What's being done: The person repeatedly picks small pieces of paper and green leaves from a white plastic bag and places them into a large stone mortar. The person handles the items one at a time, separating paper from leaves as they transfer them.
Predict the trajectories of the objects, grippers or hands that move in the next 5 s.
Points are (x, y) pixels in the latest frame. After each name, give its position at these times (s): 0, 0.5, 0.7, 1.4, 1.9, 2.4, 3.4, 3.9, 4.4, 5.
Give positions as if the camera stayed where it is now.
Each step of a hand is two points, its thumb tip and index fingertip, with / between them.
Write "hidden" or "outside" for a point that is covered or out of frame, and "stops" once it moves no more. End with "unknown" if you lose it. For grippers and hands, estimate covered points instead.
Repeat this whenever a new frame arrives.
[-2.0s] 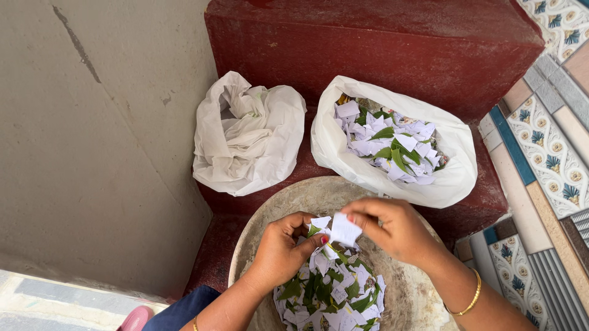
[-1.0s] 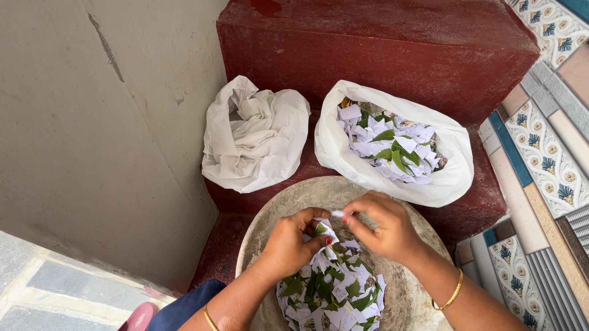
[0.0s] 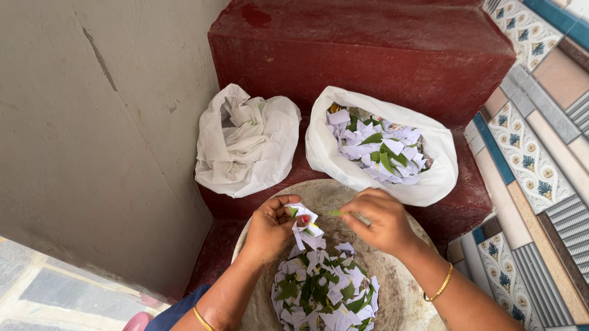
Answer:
handful of paper scraps and leaves: (306, 227) (308, 225) (308, 228) (304, 228) (306, 227) (309, 240) (310, 233) (317, 237) stops
left hand: (304, 219)/(300, 201) (301, 221)/(301, 199) (304, 222)/(305, 202) (307, 225)/(306, 212) (309, 225)/(307, 208) (310, 228)/(315, 218) (306, 236)/(312, 218) (318, 241)/(323, 212) (314, 241)/(321, 213) (320, 227)/(318, 224)
right hand: (344, 213)/(346, 211) (326, 241)/(327, 217) (324, 238)/(323, 220) (345, 212)/(343, 208) (354, 204)/(358, 189) (325, 258)/(323, 247) (391, 190)/(391, 186) (340, 219)/(337, 210) (350, 214)/(348, 213) (326, 241)/(327, 225)

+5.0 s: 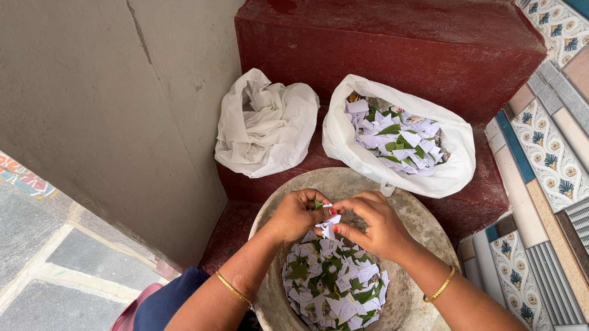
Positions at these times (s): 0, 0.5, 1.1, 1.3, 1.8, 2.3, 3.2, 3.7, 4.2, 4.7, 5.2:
handful of paper scraps and leaves: (326, 221) (325, 216) (327, 218) (326, 219) (326, 221) (325, 217) (321, 207) (315, 205) (314, 214) (314, 214) (328, 223)
left hand: (333, 211)/(331, 210) (331, 208)/(331, 207) (329, 208)/(330, 209) (330, 209)/(331, 210) (331, 218)/(334, 209) (327, 212)/(331, 202) (321, 203)/(327, 193) (320, 202)/(324, 194) (315, 198)/(326, 194) (316, 201)/(328, 194) (328, 213)/(338, 213)
right hand: (339, 225)/(341, 209) (359, 205)/(357, 201) (344, 215)/(343, 205) (340, 227)/(338, 219) (401, 175)/(418, 153) (341, 223)/(341, 216) (333, 234)/(344, 221) (397, 171)/(407, 157) (333, 226)/(329, 216) (345, 213)/(342, 207) (402, 170)/(413, 150)

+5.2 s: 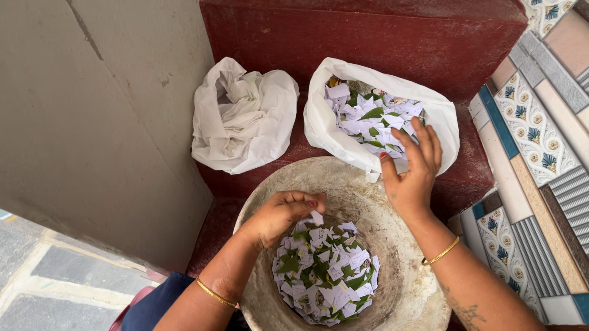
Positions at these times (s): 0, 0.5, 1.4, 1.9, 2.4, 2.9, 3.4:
white plastic bag with rolled rim: (380, 119) (380, 119) (379, 121) (362, 175) (353, 241) (355, 244) (383, 209)
heap of paper scraps, leaves and wrappers: (373, 115) (373, 115) (375, 121) (355, 221) (333, 307) stops
left hand: (313, 206)/(323, 204) (318, 212)/(321, 193) (328, 112)/(319, 102) (271, 221)/(283, 162) (291, 207)/(287, 202) (257, 183)/(259, 185) (262, 125)/(269, 129)
right hand: (384, 155)/(394, 133) (443, 127)/(487, 107) (436, 132)/(430, 124) (444, 199)/(428, 175) (401, 233)/(397, 210) (459, 208)/(455, 196) (493, 191)/(504, 140)

